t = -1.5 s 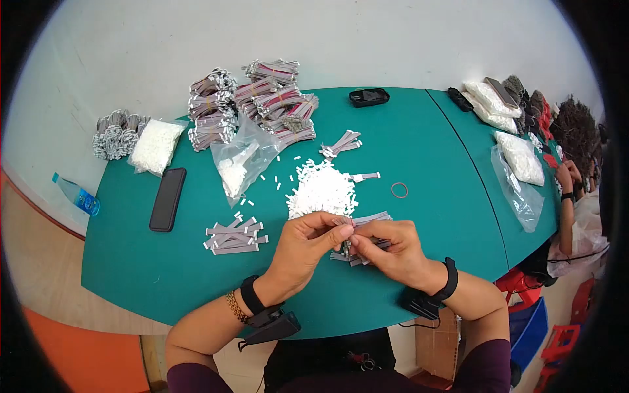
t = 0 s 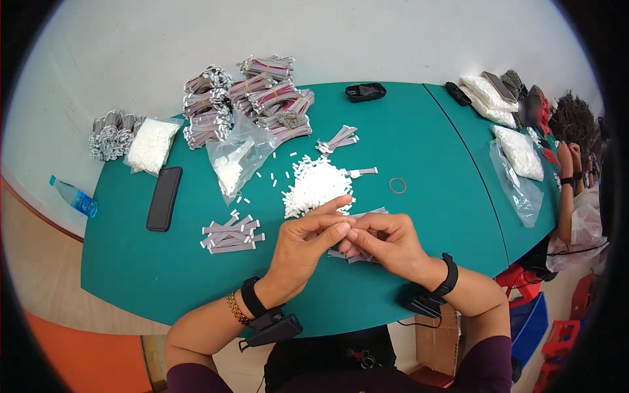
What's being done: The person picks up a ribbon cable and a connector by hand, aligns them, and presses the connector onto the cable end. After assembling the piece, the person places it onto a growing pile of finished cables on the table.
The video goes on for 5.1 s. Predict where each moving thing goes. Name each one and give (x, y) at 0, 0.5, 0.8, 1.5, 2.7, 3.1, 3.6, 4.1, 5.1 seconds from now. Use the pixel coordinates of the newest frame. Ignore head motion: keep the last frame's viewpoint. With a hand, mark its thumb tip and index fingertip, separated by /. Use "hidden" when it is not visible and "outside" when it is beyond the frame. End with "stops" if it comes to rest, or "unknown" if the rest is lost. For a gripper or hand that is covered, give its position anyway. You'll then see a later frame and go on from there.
left hand: (343, 228)/(352, 219) (341, 226)/(350, 219) (343, 228)/(350, 220) (342, 226)/(347, 220) (345, 228)/(351, 222) (342, 224)/(351, 224) (344, 223)/(345, 224) (340, 219)/(346, 224) (305, 226)/(304, 220)
right hand: (354, 232)/(344, 235) (357, 227)/(348, 232) (356, 230)/(347, 235) (359, 222)/(349, 227) (354, 226)/(353, 230) (355, 228)/(357, 232) stops

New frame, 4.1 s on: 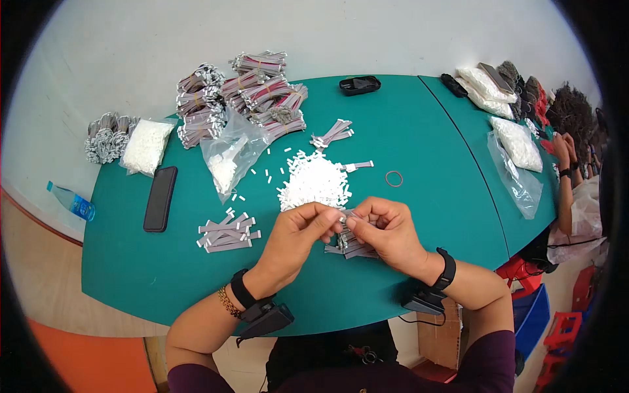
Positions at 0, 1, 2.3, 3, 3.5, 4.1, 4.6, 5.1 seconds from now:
small white connector: hidden hidden (336, 218) (340, 223) (341, 225) (342, 225) stops
left hand: (335, 214)/(342, 219) (300, 222)/(299, 216) (332, 218)/(339, 211) (336, 222)/(343, 215) (337, 223)/(343, 218) stops

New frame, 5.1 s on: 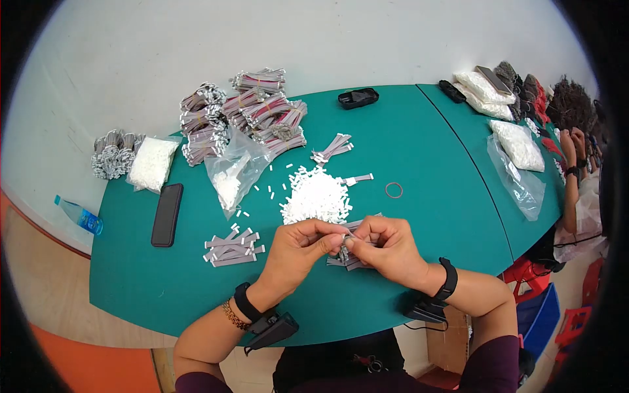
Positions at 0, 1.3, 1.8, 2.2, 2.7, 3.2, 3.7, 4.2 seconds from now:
grey ribbon cable: (356, 236) (356, 238) (347, 234) stops
small white connector: (345, 239) (344, 240) (337, 232) (333, 233) hidden hidden hidden hidden
right hand: (349, 243)/(355, 249) (350, 244)/(353, 249) (355, 229)/(348, 235) (352, 236)/(343, 236) (349, 241)/(342, 237) (351, 238)/(350, 237) (350, 240)/(348, 237) (349, 241)/(346, 240)

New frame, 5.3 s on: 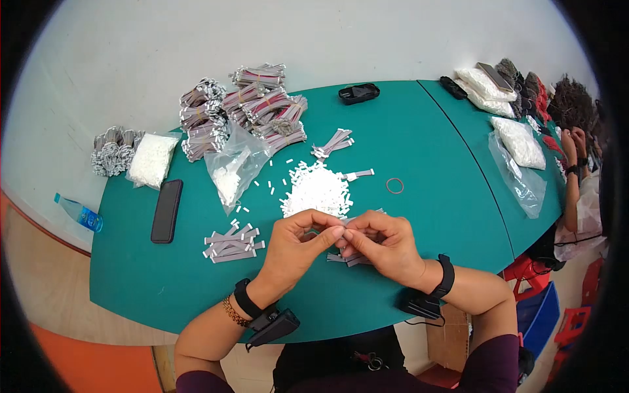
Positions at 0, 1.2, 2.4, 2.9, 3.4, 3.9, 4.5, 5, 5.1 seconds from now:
grey ribbon cable: (345, 228) (343, 232) (342, 235) (347, 235) (346, 241) (352, 256) stops
left hand: (341, 231)/(342, 225) (339, 230)/(341, 225) (337, 230)/(340, 228) (339, 225)/(345, 227) (335, 227)/(340, 236) (334, 227)/(336, 240) stops

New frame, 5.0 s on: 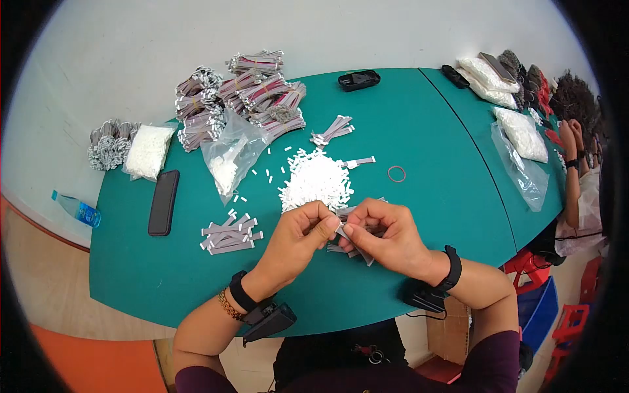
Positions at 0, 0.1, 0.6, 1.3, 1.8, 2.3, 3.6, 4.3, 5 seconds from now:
grey ribbon cable: (357, 246) (357, 245) (357, 245) (355, 243) (361, 254) (362, 256) (361, 245) (348, 231) (347, 230)
left hand: (338, 219)/(335, 231) (338, 220)/(334, 233) (339, 221)/(334, 231) (343, 225)/(331, 234) (344, 226)/(333, 234) (343, 225)/(335, 238) (341, 219)/(339, 223) (341, 225)/(343, 220) (344, 223)/(345, 219)

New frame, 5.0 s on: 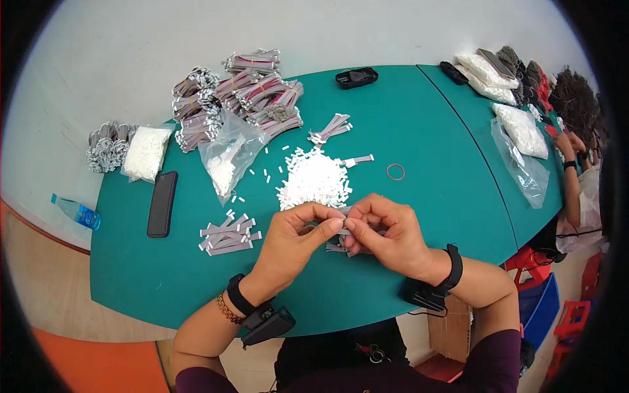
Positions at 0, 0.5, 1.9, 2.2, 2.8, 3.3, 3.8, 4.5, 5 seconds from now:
grey ribbon cable: (345, 230) (342, 232) (342, 231) (346, 228) (357, 250) stops
left hand: (341, 223)/(343, 219) (338, 225)/(339, 223) (338, 218)/(339, 221) (338, 219)/(339, 231) (333, 218)/(334, 232) stops

